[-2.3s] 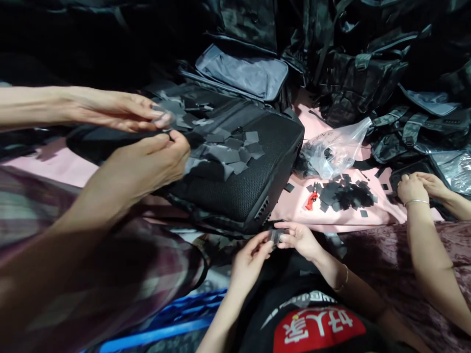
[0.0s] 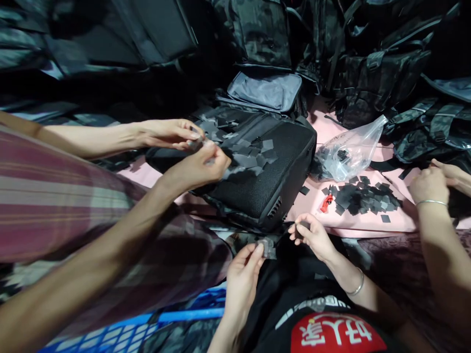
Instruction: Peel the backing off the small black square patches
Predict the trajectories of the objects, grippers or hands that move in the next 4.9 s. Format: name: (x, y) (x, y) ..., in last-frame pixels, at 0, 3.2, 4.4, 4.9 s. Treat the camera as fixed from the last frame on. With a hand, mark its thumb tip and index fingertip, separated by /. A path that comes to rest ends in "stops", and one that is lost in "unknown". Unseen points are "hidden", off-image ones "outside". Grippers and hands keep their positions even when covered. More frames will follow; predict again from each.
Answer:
small stack of black square patches: (302, 229) (314, 233) (321, 245) (327, 243)
left hand: (263, 247)/(263, 248) (248, 288)/(254, 291) (311, 249)/(308, 245) (317, 248)/(315, 254)
right hand: (295, 224)/(297, 224) (306, 231)/(304, 235) (309, 245)/(302, 238) (317, 234)/(312, 242)

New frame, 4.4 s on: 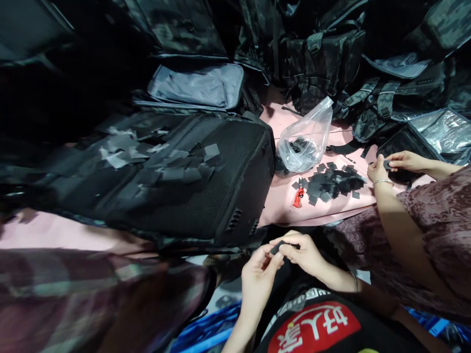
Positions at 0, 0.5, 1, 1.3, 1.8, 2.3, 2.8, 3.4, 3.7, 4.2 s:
small stack of black square patches: (291, 245) (297, 242) (290, 245) (285, 248) (305, 268) (283, 249) (284, 249) (282, 251) (283, 258) (279, 250)
small black square patch: (277, 248) (283, 244) (280, 240) (280, 244) (251, 235) hidden hidden hidden hidden hidden
small black square patch: hidden hidden hidden hidden hidden (264, 252) (265, 251) (264, 257) (268, 265) (267, 250)
left hand: (281, 253)/(279, 249) (287, 250)/(288, 256) (281, 247)/(278, 239) (275, 245)/(277, 243) (250, 240)/(251, 254) (255, 249)/(263, 265) (267, 258)/(267, 250) (270, 259)/(259, 273) (268, 267)/(259, 275) (263, 251)/(263, 255)
right hand: (278, 250)/(271, 244) (285, 236)/(281, 246) (281, 231)/(282, 247) (274, 231)/(282, 249) (290, 254)/(306, 262) (266, 248)/(266, 251) (271, 250)/(277, 259) (263, 271)/(268, 262) (264, 278)/(272, 275) (265, 249)/(266, 253)

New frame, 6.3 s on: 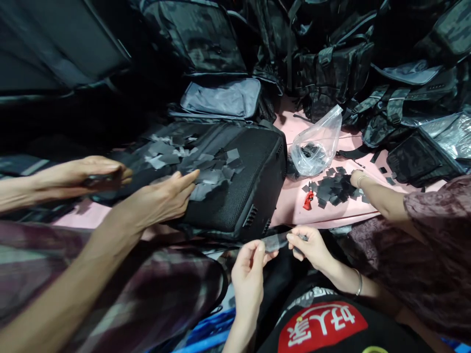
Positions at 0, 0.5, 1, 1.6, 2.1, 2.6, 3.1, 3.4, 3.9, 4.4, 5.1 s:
small stack of black square patches: (300, 244) (301, 235) (290, 234) (305, 246) (302, 242) (313, 230) (347, 222) (329, 225) (293, 242) (286, 241) (279, 242)
small black square patch: (273, 242) (242, 249) hidden hidden hidden hidden hidden hidden hidden hidden hidden
small black square patch: hidden hidden hidden (288, 242) (284, 239) (298, 225) hidden hidden hidden hidden hidden
left hand: (264, 245)/(264, 243) (230, 251)/(234, 246) unknown
right hand: (288, 235)/(291, 244) (287, 231)/(293, 242) (277, 233)/(279, 240) (294, 232)/(298, 239) (301, 217)/(304, 224) (296, 224)/(299, 234) (352, 217)/(343, 213) (325, 218)/(320, 220) (288, 235)/(285, 240) (283, 236)/(291, 247) (275, 239)/(283, 249)

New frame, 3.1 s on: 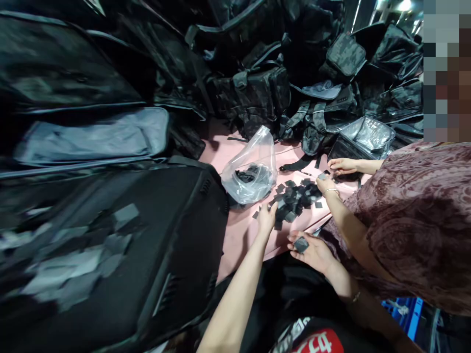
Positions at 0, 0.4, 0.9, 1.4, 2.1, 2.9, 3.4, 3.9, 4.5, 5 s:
small stack of black square patches: (301, 244) (282, 257) (242, 300) (234, 303) (224, 310) outside outside (188, 350) (190, 352) outside
left hand: (278, 203)/(277, 204) (276, 259)/(276, 248) (198, 318)/(204, 316) outside/(201, 338) outside outside outside outside outside unknown
right hand: (304, 237)/(296, 236) (275, 253)/(273, 254) (232, 296)/(233, 303) (228, 299)/(244, 306) (216, 310)/(232, 316) outside outside outside outside outside

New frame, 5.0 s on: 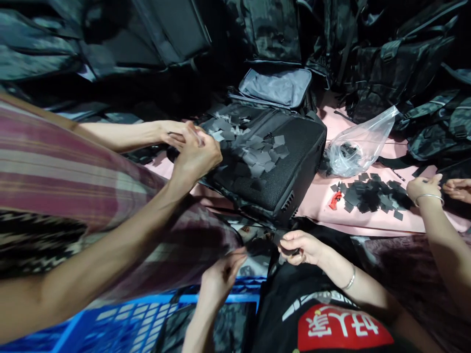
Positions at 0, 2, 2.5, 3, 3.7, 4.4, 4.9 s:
small stack of black square patches: (288, 250) (291, 255) (287, 260) (288, 261) (293, 247) (352, 209) (320, 225)
right hand: (281, 245)/(284, 251) (284, 249)/(293, 256) (280, 252)/(288, 258) (282, 253)/(290, 260) (285, 246)/(288, 250) (348, 200)/(349, 207) (318, 222)/(315, 221)

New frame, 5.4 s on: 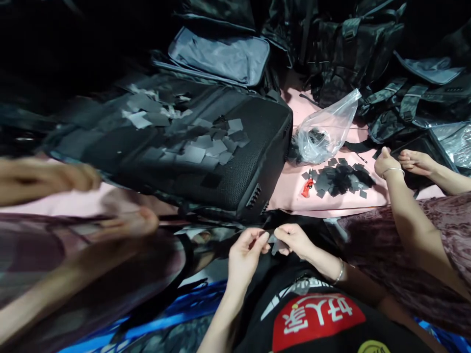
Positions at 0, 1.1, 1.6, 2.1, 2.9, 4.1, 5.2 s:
small stack of black square patches: (279, 242) (278, 237) (295, 235) (330, 225) (300, 226) (283, 235) (295, 219)
left hand: (269, 235)/(265, 237) (259, 243)/(262, 242) unknown
right hand: (273, 231)/(279, 244) (262, 243)/(268, 247) (288, 224)/(288, 231) (330, 213)/(324, 217) (299, 220)/(293, 225) (279, 221)/(269, 226) (291, 208)/(291, 217)

